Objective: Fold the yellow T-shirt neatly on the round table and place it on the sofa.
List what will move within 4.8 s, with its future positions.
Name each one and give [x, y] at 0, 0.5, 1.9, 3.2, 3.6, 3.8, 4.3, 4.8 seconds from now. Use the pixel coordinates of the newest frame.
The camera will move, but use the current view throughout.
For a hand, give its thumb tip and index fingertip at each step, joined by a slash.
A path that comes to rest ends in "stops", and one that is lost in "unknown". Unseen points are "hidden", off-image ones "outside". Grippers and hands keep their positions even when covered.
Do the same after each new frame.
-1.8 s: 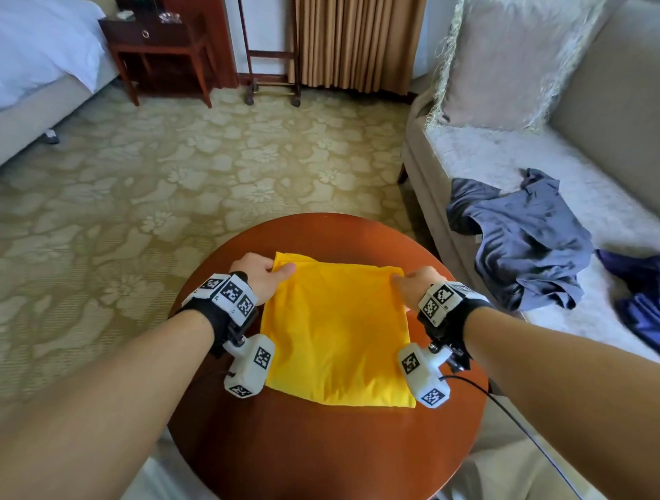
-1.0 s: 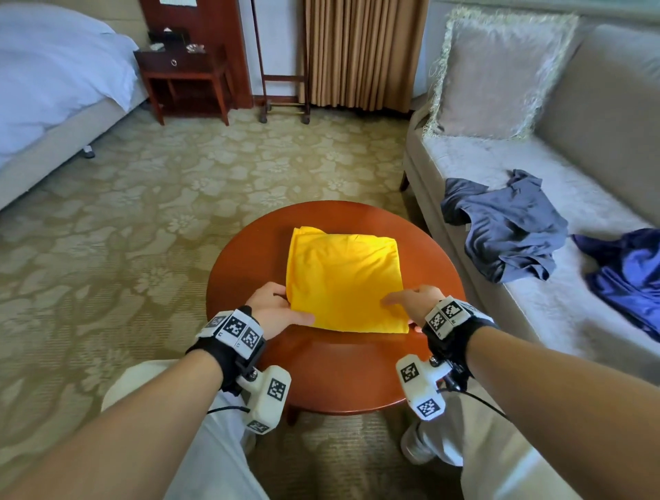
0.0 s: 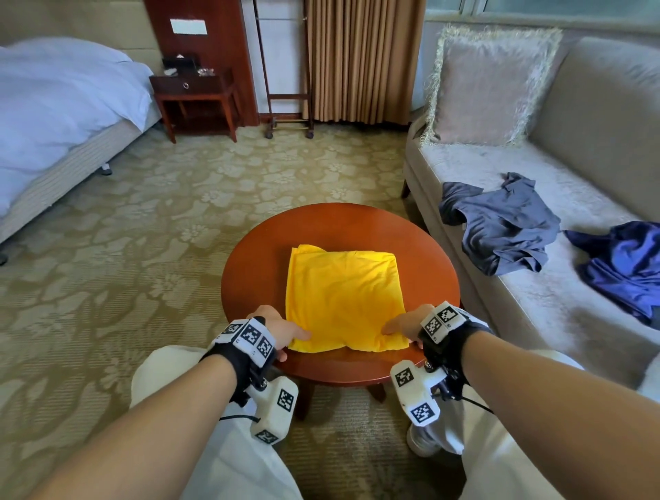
yellow T-shirt: [344, 300] [344, 291] [346, 269] [349, 310] [432, 297] [529, 298] outside outside
left hand: [313, 335]/[286, 339] [303, 308]/[291, 292] [301, 250]/[287, 267] [330, 292]/[292, 289] [425, 269]/[369, 268] [516, 259]/[455, 260] outside/[652, 341] outside
right hand: [388, 329]/[403, 334] [394, 307]/[404, 300] [385, 239]/[397, 248] unknown

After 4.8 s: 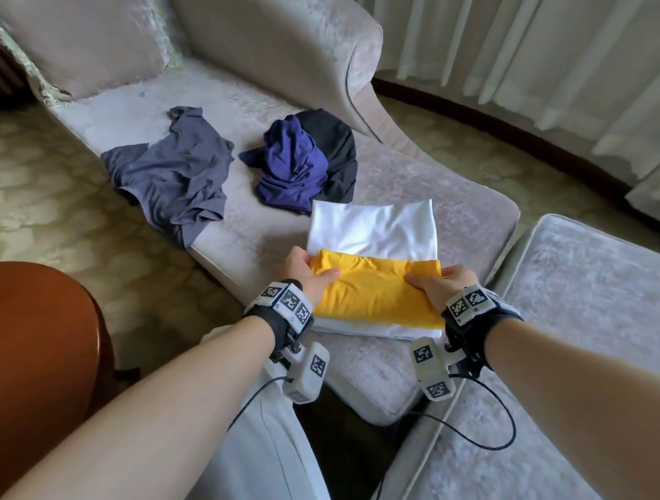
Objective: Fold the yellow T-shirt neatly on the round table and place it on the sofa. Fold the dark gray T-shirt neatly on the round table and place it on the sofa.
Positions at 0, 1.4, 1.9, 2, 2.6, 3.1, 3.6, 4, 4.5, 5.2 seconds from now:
yellow T-shirt: [375, 290] [330, 279] stops
dark gray T-shirt: [175, 175] [175, 175] [169, 181] [166, 179] [75, 229] outside outside outside outside outside
left hand: [339, 271]/[313, 263] [169, 196]/[172, 199] [183, 230]/[179, 222] [166, 223]/[153, 219] outside unknown
right hand: [403, 271]/[428, 282] [199, 210]/[209, 205] [183, 227]/[179, 216] [167, 218]/[163, 207] outside unknown

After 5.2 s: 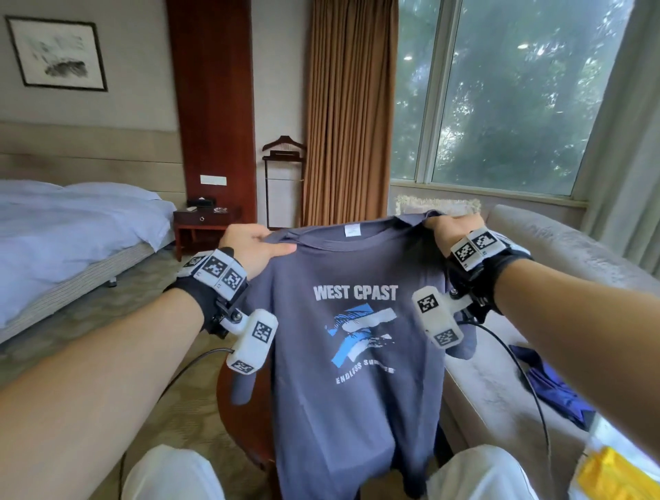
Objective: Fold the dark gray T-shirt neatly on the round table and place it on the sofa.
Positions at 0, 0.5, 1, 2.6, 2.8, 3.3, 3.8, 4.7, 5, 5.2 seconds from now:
dark gray T-shirt: [358, 350] [345, 376] [329, 387] [320, 405] [320, 404] [326, 403] [318, 404] [310, 403] stops
left hand: [294, 244]/[273, 255] [290, 253]/[258, 259] [279, 289]/[256, 302] [350, 368]/[332, 359] [354, 369]/[334, 358] [333, 352]/[316, 348] [236, 365]/[231, 371] [225, 366]/[233, 374] [219, 362]/[224, 367] [217, 355]/[213, 353]
right hand: [420, 217]/[436, 229] [411, 243]/[427, 260] [381, 283]/[392, 306] [393, 376]/[401, 377] [408, 367]/[413, 369] [390, 348]/[410, 344] [298, 361]/[321, 351] [255, 379]/[273, 351] [255, 382]/[274, 352] [257, 371]/[278, 351]

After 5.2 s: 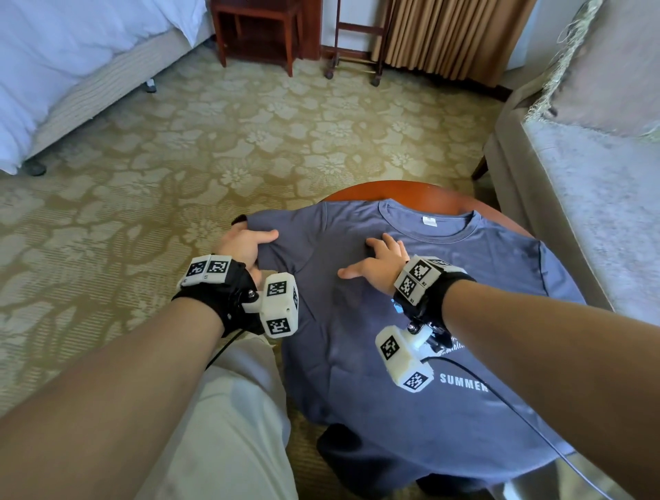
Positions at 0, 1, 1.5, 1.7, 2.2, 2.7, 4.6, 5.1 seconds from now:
dark gray T-shirt: [418, 335] [416, 324] [417, 325] [423, 324] [445, 331] [450, 341] [438, 287] [432, 355]
left hand: [279, 233]/[272, 226] [457, 264]/[451, 256] [574, 304]/[574, 292] [572, 312]/[578, 296] [546, 263]/[544, 259] [460, 214]/[456, 221] [341, 170]/[344, 148] [339, 311]/[337, 291]
right hand: [339, 269]/[369, 236] [570, 281]/[594, 287] [580, 315]/[571, 331] [590, 313]/[586, 325] [656, 276]/[627, 275] [526, 279]/[515, 284] [579, 199]/[573, 195] unknown

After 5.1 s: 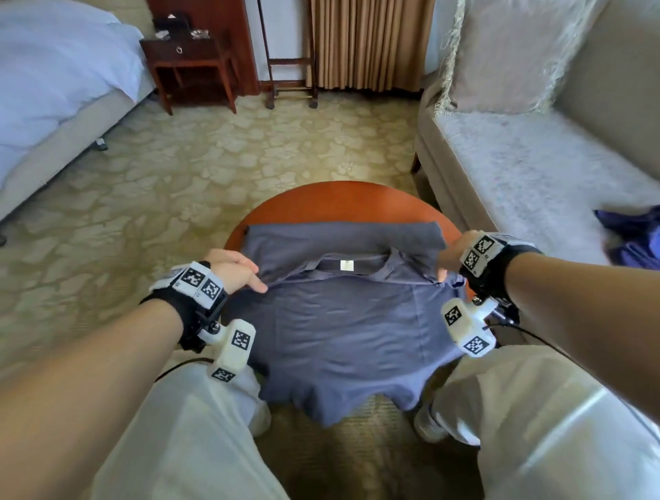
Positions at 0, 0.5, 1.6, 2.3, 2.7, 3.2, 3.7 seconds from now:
left hand: [264, 290]/[260, 275] [282, 278]/[288, 277] [253, 229]/[239, 237] [262, 217]/[243, 220] [276, 268]/[245, 272] [274, 280]/[253, 281] [243, 263]/[214, 285]

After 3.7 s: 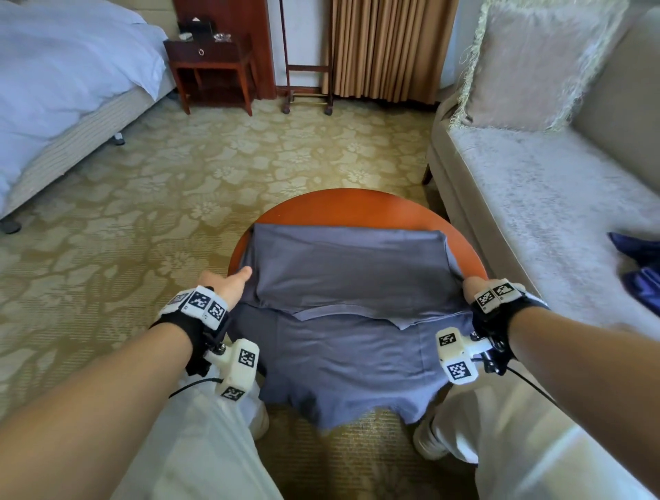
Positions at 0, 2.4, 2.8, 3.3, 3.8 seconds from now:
dark gray T-shirt: [351, 314] [359, 290] [359, 270] [351, 268] [347, 265]
left hand: [254, 264]/[224, 283] [223, 245]/[222, 252] [254, 229]/[256, 235] [246, 220]/[236, 232] [276, 227]/[267, 229]
right hand: [473, 319]/[472, 303] [494, 247]/[496, 257] [470, 233]/[467, 227] [451, 232]/[456, 240] [418, 240]/[428, 245]

